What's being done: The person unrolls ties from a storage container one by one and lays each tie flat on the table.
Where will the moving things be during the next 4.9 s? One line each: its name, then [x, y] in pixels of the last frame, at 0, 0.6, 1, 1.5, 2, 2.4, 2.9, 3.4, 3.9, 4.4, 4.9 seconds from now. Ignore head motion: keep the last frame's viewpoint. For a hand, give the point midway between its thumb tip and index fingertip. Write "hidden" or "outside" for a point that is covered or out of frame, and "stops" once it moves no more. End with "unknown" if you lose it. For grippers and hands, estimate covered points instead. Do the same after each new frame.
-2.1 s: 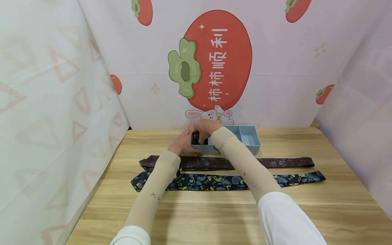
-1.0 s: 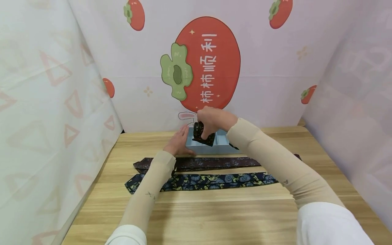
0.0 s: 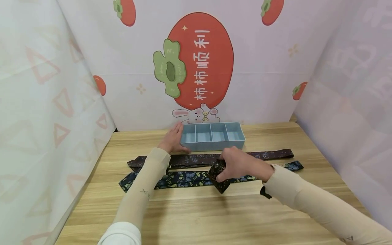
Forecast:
black and brown patterned tie: [219, 176] [217, 197] [217, 199] [221, 198] [215, 201] [217, 202] [212, 204] [214, 203] [219, 201] [217, 201] [212, 203]
right hand: [221, 177] [218, 194] [223, 198] [232, 198] [232, 196] [227, 188] [214, 195] [221, 193] [234, 189] [247, 191] [234, 192]

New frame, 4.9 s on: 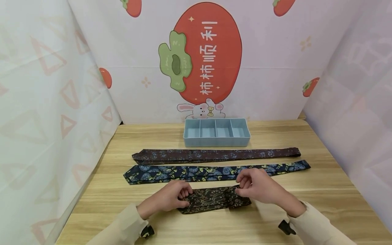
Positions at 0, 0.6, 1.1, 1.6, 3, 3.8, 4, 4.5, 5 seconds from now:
left hand: [191, 201] [189, 201] [188, 202] [185, 202] [181, 201] [173, 200] stops
right hand: [236, 190] [227, 197] [241, 189] [258, 188] [252, 188] [268, 183] [261, 184] [255, 188] [268, 184]

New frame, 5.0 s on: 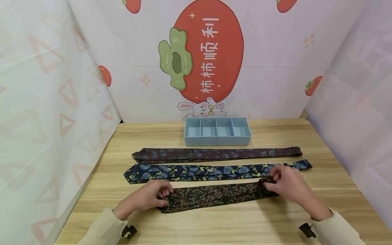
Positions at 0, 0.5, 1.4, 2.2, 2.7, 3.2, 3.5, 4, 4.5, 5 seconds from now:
left hand: [171, 200] [166, 199] [166, 199] [157, 199] [156, 199] [154, 199] [153, 199] [150, 198] [150, 198] [147, 197]
right hand: [269, 184] [282, 180] [270, 182] [292, 176] [284, 174] [284, 179] [297, 176] [304, 175] [290, 178] [305, 174]

